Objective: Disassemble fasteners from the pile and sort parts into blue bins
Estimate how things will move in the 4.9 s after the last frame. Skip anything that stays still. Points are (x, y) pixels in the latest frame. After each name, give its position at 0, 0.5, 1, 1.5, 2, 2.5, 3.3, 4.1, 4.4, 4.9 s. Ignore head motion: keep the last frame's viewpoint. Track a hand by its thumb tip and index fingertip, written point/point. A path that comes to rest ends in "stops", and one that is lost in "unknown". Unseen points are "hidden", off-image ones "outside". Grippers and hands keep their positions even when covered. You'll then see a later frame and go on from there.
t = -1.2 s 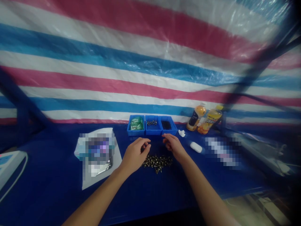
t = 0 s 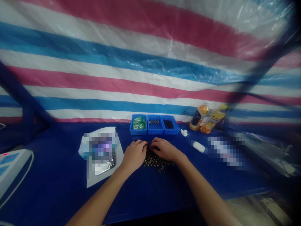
small black and brass fastener: hidden (155, 144) (154, 143) (155, 142) (158, 140) (162, 137) hidden hidden hidden hidden
left hand: (145, 146)/(148, 144) (149, 145)/(153, 141) (152, 145)/(154, 144) (151, 144)/(152, 142) (149, 141)/(150, 136) (148, 140)/(150, 140) (146, 138)/(147, 139) (148, 141)/(149, 141) (154, 148)/(156, 143) (153, 145)/(154, 142)
right hand: (153, 150)/(150, 150) (157, 145)/(155, 144) (155, 144)/(154, 145) (157, 139)/(155, 145) (161, 139)/(161, 143) (162, 135)/(163, 140) (158, 138)/(161, 145) (156, 147)/(155, 148) (156, 144)/(155, 147) (156, 144)/(154, 145)

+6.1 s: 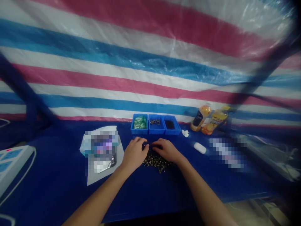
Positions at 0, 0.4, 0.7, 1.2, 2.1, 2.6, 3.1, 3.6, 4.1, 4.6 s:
small black and brass fastener: hidden hidden hidden hidden (154, 143) (156, 142) (163, 138) hidden hidden hidden
right hand: (155, 148)/(151, 145) (152, 149)/(150, 149) (153, 148)/(151, 148) (153, 146)/(152, 147) (156, 144)/(154, 144) (156, 140)/(156, 147) (165, 139)/(163, 140) (168, 132)/(166, 131) (160, 139)/(161, 142) (155, 150)/(152, 149)

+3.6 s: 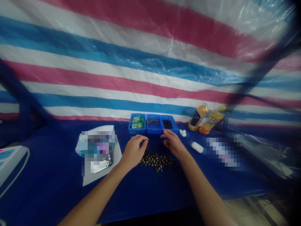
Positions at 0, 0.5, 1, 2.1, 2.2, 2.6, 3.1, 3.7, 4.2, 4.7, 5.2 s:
small black and brass fastener: hidden hidden hidden hidden hidden (152, 143) (153, 143) (153, 142) (157, 138) hidden hidden
left hand: (146, 140)/(150, 140) (143, 145)/(146, 142) (140, 144)/(144, 143) (143, 144)/(146, 143) (143, 144)/(146, 142) (151, 146)/(152, 143) (152, 145)/(153, 143) (151, 144)/(153, 143) (149, 141)/(152, 135) (148, 141)/(150, 131) (144, 139)/(147, 136)
right hand: (165, 131)/(163, 130) (157, 138)/(159, 142) (152, 150)/(150, 149) (154, 149)/(149, 145) (155, 146)/(149, 142) (153, 144)/(152, 142) (154, 143)/(153, 140) (154, 141)/(154, 149) (163, 139)/(161, 140) (168, 129)/(166, 132) (156, 150)/(152, 149)

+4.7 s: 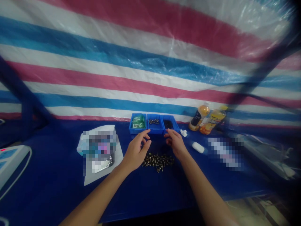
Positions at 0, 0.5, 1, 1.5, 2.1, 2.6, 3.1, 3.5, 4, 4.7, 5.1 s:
small black and brass fastener: hidden hidden (156, 144) (154, 144) (153, 143) (160, 136) (161, 138) hidden hidden hidden hidden
left hand: (149, 141)/(150, 131) (145, 139)/(148, 136) (146, 140)/(150, 139) (153, 147)/(154, 143) (151, 145)/(153, 144) (148, 141)/(150, 142) (149, 142)/(151, 144) (149, 143)/(150, 144) (147, 147)/(148, 146) (155, 149)/(155, 146) (151, 143)/(151, 142)
right hand: (168, 130)/(167, 133) (157, 150)/(152, 150) (158, 146)/(154, 145) (155, 143)/(155, 143) (156, 141)/(154, 146) (164, 135)/(162, 136) (162, 135)/(162, 141) (164, 133)/(162, 136) (155, 153)/(153, 150) (152, 146)/(156, 146) (154, 144)/(152, 141)

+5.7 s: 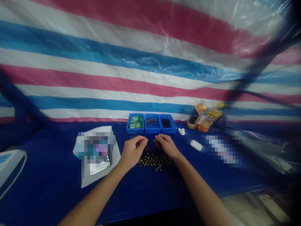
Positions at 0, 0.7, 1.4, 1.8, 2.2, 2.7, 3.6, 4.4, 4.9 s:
small black and brass fastener: hidden hidden hidden hidden hidden (153, 140) (158, 138) (159, 137) (156, 135)
left hand: (147, 140)/(148, 142) (147, 141)/(148, 144) (144, 140)/(145, 142) (144, 146)/(146, 147) (145, 148)/(148, 149) (150, 146)/(151, 140) (145, 140)/(147, 141) (145, 141)/(147, 143) (147, 143)/(149, 144)
right hand: (156, 136)/(158, 144) (160, 138)/(159, 139) (154, 143)/(152, 142) (150, 151)/(145, 151) (153, 146)/(150, 146) (156, 140)/(155, 140) (159, 133)/(159, 142) (159, 133)/(162, 141) (158, 137)/(158, 141)

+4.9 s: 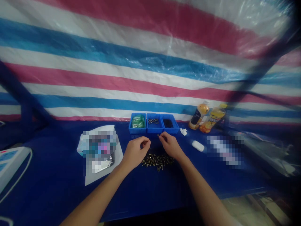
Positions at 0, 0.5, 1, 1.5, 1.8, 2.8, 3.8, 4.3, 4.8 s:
right hand: (160, 137)/(161, 141) (155, 144)/(154, 145) (155, 142)/(153, 145) (157, 140)/(156, 139) (155, 149)/(152, 149) (155, 140)/(154, 143) (170, 128)/(166, 130) (162, 147)/(160, 147) (164, 152)/(162, 152)

